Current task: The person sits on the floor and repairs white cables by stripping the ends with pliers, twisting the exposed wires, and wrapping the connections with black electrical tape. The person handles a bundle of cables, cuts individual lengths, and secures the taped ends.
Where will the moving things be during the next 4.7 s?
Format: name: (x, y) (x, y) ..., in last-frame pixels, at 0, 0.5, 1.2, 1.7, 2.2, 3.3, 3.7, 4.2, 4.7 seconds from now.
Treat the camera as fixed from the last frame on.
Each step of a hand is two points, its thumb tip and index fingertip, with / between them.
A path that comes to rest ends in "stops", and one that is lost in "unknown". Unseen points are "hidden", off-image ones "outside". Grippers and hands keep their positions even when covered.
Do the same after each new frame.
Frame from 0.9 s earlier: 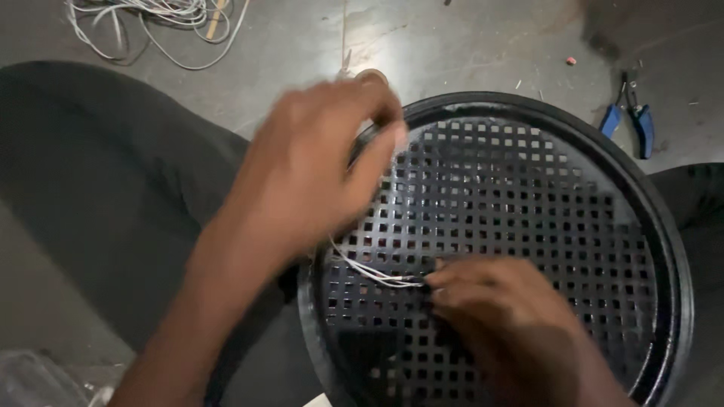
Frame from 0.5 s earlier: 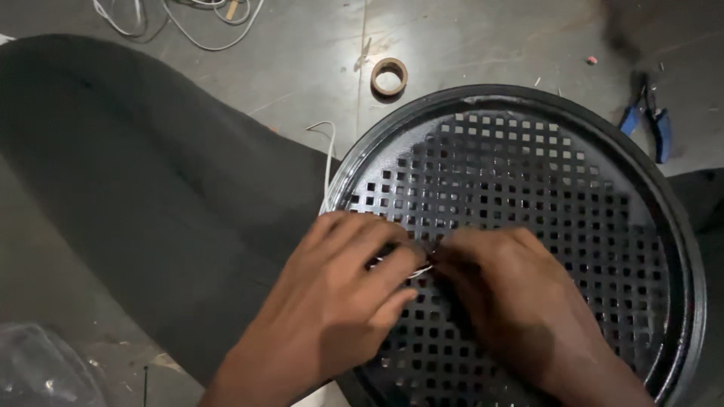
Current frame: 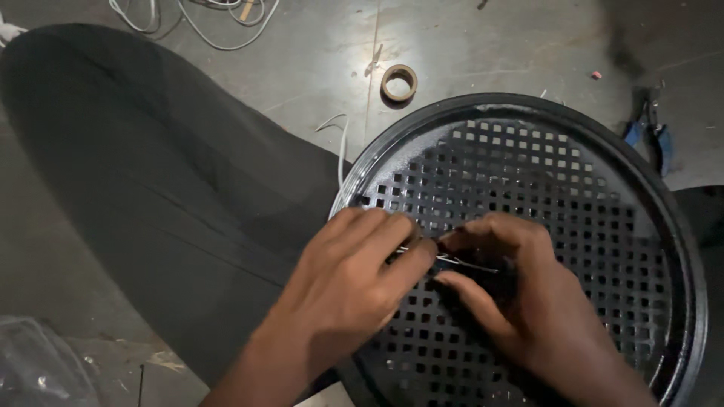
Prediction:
white cable bundle: (402, 251) (385, 248) (380, 260) (374, 262) (369, 261) (368, 255) (363, 259) (366, 260) (361, 256)
strip of black electrical tape: hidden hidden (434, 261) (429, 264) (424, 265) (431, 257) (419, 261) (426, 294) hidden
left hand: (410, 273)/(425, 252) (420, 276)/(421, 249) (387, 272)/(401, 263) (379, 276)/(393, 261) (375, 274)/(388, 259) (393, 271)/(393, 269) (389, 285)/(389, 266) (384, 289)/(393, 263) (385, 306)/(401, 271)
right hand: (450, 284)/(482, 221) (449, 280)/(479, 227) (453, 289)/(452, 239) (448, 288)/(446, 258) (439, 298)/(439, 271) (443, 290)/(440, 259) (425, 289)/(433, 258) (415, 320)/(419, 275) (442, 296)/(439, 275)

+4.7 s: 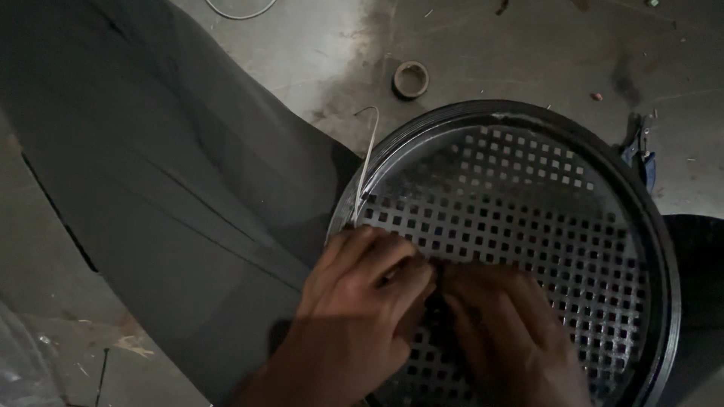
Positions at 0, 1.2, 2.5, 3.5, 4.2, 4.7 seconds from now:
white cable bundle: (379, 258) (388, 256) (387, 249) (372, 234) stops
left hand: (401, 311)/(422, 277) (437, 263)/(426, 269) (441, 254)/(431, 261) (440, 263)/(419, 276) (440, 275)/(434, 280) (447, 266)/(438, 272)
right hand: (457, 304)/(457, 283) (478, 280)/(483, 257) (467, 302)/(472, 274) (459, 292)/(464, 275) (456, 318)/(456, 296) (448, 320)/(446, 290)

